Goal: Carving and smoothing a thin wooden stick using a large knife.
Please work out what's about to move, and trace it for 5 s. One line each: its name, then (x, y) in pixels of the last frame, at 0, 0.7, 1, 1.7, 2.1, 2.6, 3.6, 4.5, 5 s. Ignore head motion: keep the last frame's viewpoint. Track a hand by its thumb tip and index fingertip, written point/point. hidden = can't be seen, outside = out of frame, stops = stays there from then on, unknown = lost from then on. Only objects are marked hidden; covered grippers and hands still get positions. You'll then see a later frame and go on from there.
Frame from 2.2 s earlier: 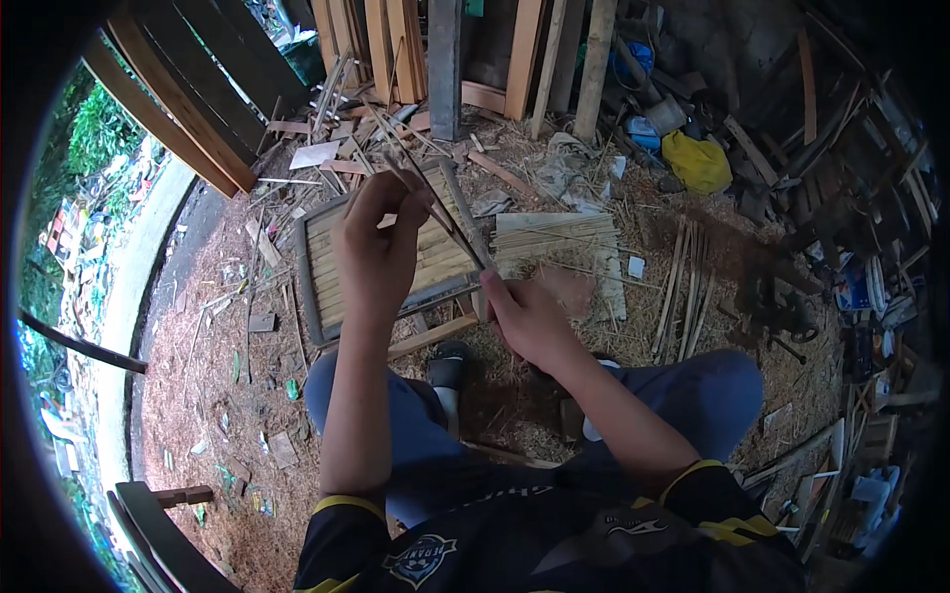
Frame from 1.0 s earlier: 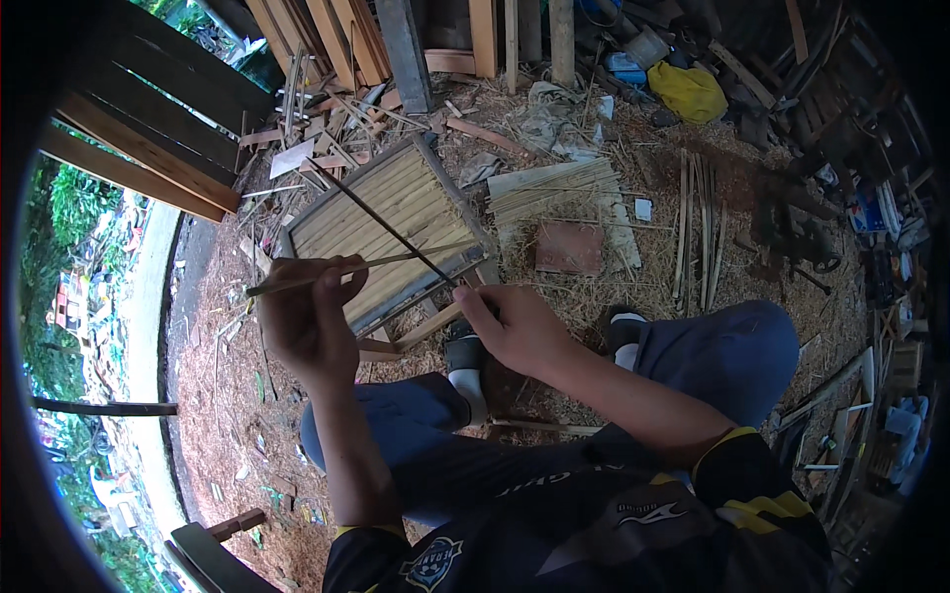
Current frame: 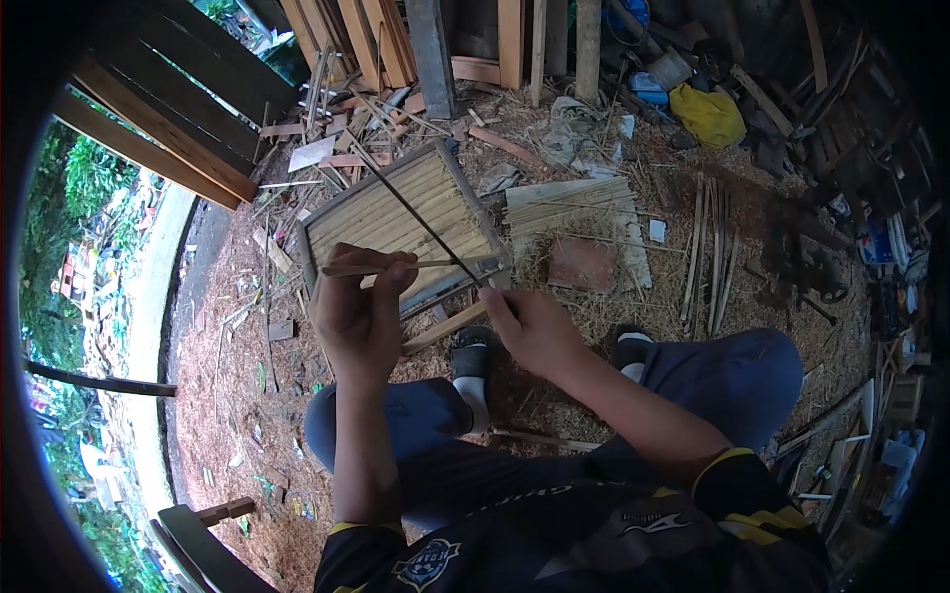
large long-bladed knife: (435, 237) (446, 238) (471, 239) (485, 263) (435, 255) (412, 248) (445, 256) (480, 257) (498, 262)
thin wooden stick: (416, 265) (404, 259) (407, 252) (411, 258) (395, 250) (403, 253) (413, 255) (408, 261) (400, 259)
left hand: (395, 257)/(386, 256) (402, 251)/(403, 243) (396, 245)/(394, 238) (387, 246)/(391, 237) (361, 238)/(361, 232) (369, 239)/(370, 235) (371, 243)/(373, 238) (368, 250)/(367, 241) (363, 249)/(363, 241)
right hand: (485, 290)/(501, 319) (487, 286)/(501, 314) (499, 282)/(513, 308) (512, 292)/(519, 316) (481, 294)/(500, 334) (468, 295)/(490, 330) (495, 297)/(514, 327) (513, 290)/(525, 319) (528, 290)/(544, 325)

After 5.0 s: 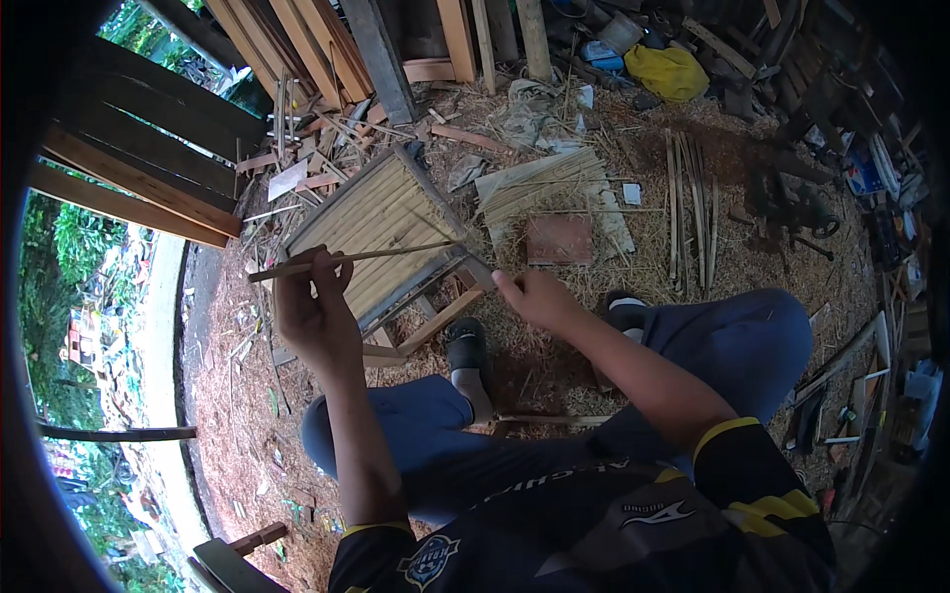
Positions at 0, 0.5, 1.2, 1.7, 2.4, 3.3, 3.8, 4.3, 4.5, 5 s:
large long-bladed knife: (463, 249) (456, 250) (470, 248) (443, 253) (426, 258) (468, 248) (391, 247) (355, 270) (370, 263) (384, 262)
thin wooden stick: (353, 258) (362, 260) (363, 263) (368, 276) (369, 275) (351, 282) (332, 294) (331, 303) (336, 296) (354, 301)
left hand: (317, 254)/(318, 248) (322, 259)/(326, 248) (329, 262)/(334, 252) (338, 277)/(343, 269) (341, 279)/(347, 270) (292, 305)/(301, 288) (245, 313)/(258, 302) (263, 322)/(270, 328) (263, 320)/(268, 319) (276, 335)/(290, 326)
right hand: (495, 270)/(521, 303) (486, 271)/(516, 300) (501, 269)/(529, 297) (480, 280)/(504, 302) (476, 286)/(504, 310) (501, 269)/(529, 300) (431, 277)/(464, 307) (417, 297)/(451, 324) (421, 294)/(456, 321) (434, 294)/(465, 315)

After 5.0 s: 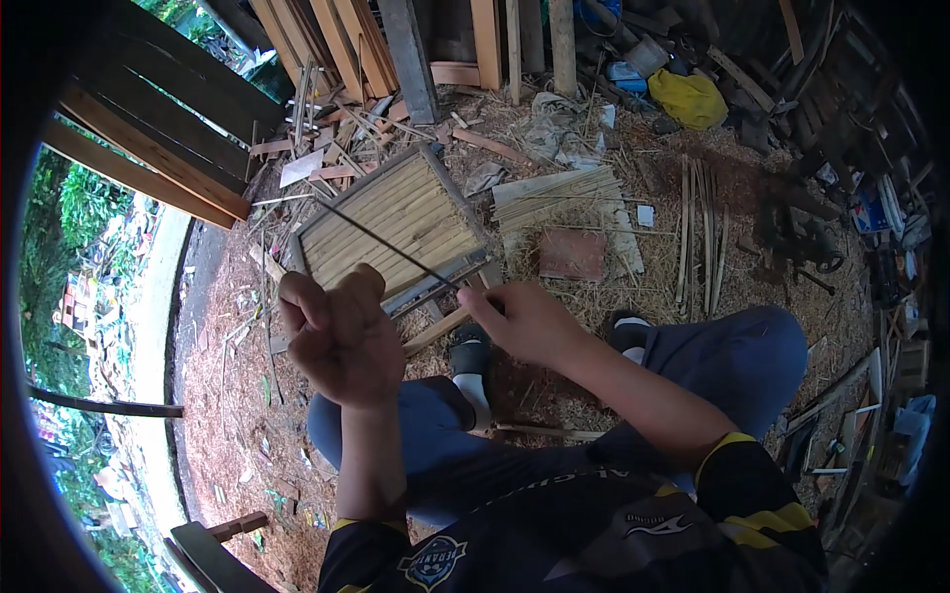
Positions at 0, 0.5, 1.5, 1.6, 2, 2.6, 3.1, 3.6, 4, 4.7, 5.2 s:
large long-bladed knife: (410, 259) (430, 263) (421, 265) (432, 262) (468, 252) (480, 252) (492, 248) (490, 248) (470, 235) (445, 238) (448, 241)
thin wooden stick: (392, 295) (416, 311) (398, 301) (394, 299) (384, 269) (379, 272) (380, 261) (377, 243) (379, 216) (374, 216) (384, 220)
left hand: (305, 324)/(318, 316) (315, 339)/(334, 334) (296, 320)/(300, 311) (290, 316)/(293, 308) (273, 326)/(288, 310) (264, 341)/(247, 247) (272, 333)/(266, 246) (260, 251)/(275, 253) (277, 212)/(294, 197) (276, 195)/(297, 189) (287, 199)/(309, 192)
right hand: (460, 297)/(485, 321) (475, 296)/(498, 323) (478, 299)/(501, 322) (484, 289)/(509, 316) (501, 281)/(531, 311) (515, 280)/(540, 307) (519, 278)/(546, 305) (522, 271)/(548, 301) (500, 262)/(522, 302) (484, 270)/(507, 312) (478, 272)/(499, 306)

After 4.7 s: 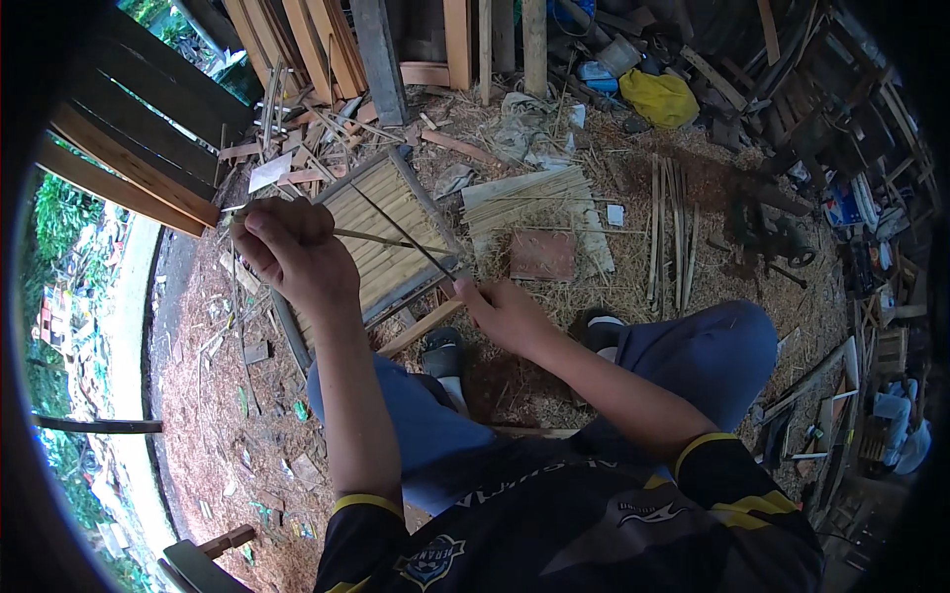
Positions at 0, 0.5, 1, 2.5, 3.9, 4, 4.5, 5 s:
large long-bladed knife: (419, 248) (422, 251) (411, 255) (422, 221) (386, 290) (440, 258) (408, 279) (463, 270)
thin wooden stick: (349, 233) (360, 237) (356, 248) (352, 234) (379, 310) (372, 301) (378, 313) (370, 303)
left hand: (250, 213)/(271, 207) (261, 219)/(283, 210) (259, 239)/(286, 233) (253, 209)/(279, 204) (289, 421)/(343, 374) (282, 402)/(334, 366) (278, 413)/(329, 371) (269, 400)/(324, 363)
right hand: (458, 279)/(482, 318) (453, 282)/(474, 314) (460, 286)/(478, 315) (448, 250)/(460, 301) (450, 310)/(470, 330) (458, 301)/(475, 324) (463, 308)/(479, 333) (485, 291)/(503, 322)

